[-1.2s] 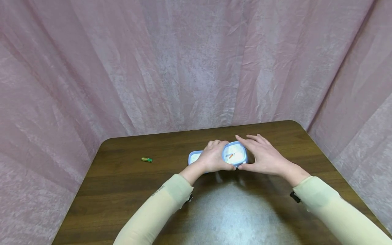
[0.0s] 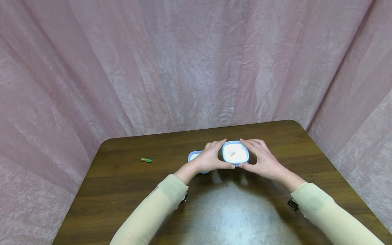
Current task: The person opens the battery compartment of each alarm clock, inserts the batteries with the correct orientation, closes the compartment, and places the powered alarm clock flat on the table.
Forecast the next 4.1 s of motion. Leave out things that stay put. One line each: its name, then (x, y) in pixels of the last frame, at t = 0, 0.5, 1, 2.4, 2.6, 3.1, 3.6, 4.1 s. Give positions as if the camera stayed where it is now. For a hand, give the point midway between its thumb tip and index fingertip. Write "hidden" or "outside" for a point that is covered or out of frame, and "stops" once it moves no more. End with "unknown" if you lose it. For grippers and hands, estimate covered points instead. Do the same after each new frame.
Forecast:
left hand: (228, 152) (230, 153) (233, 156) (231, 156) (231, 155) (232, 154) (227, 153) (209, 153)

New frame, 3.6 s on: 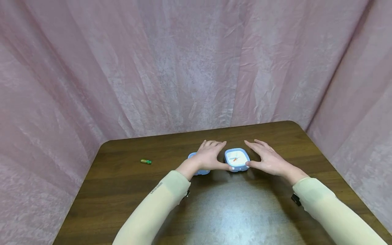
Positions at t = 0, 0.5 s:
left hand: (227, 154) (208, 153)

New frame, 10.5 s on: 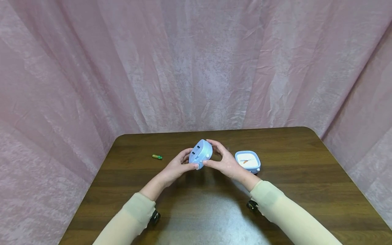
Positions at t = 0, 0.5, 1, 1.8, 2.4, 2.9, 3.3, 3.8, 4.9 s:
light blue square alarm clock: (200, 154) (199, 153) (197, 156) (198, 163) (199, 163) stops
light blue battery cover: (196, 161) (199, 159) (198, 162) (198, 169) (200, 169) stops
right hand: (204, 150) (204, 149) (201, 154) (199, 162) (201, 163) (203, 162) (204, 162) (204, 162) (201, 162)

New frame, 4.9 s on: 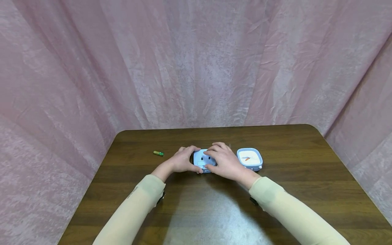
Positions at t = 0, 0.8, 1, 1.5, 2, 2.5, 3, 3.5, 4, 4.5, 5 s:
light blue battery cover: (203, 165) (201, 165) (201, 165) (201, 165) (201, 166) (201, 165) (203, 161) (211, 161) (217, 171) (219, 181) (218, 181)
right hand: (203, 159) (202, 165) (203, 165) (203, 165) (203, 165) (203, 164) (204, 160) (210, 160) (218, 169) (221, 178) (222, 179)

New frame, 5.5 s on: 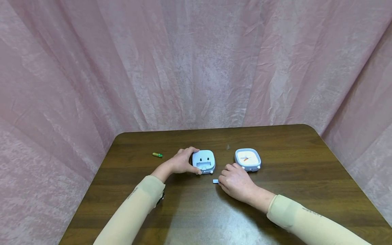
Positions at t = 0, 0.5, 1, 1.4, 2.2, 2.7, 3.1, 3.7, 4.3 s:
right hand: (219, 181) (213, 168) (204, 158) stops

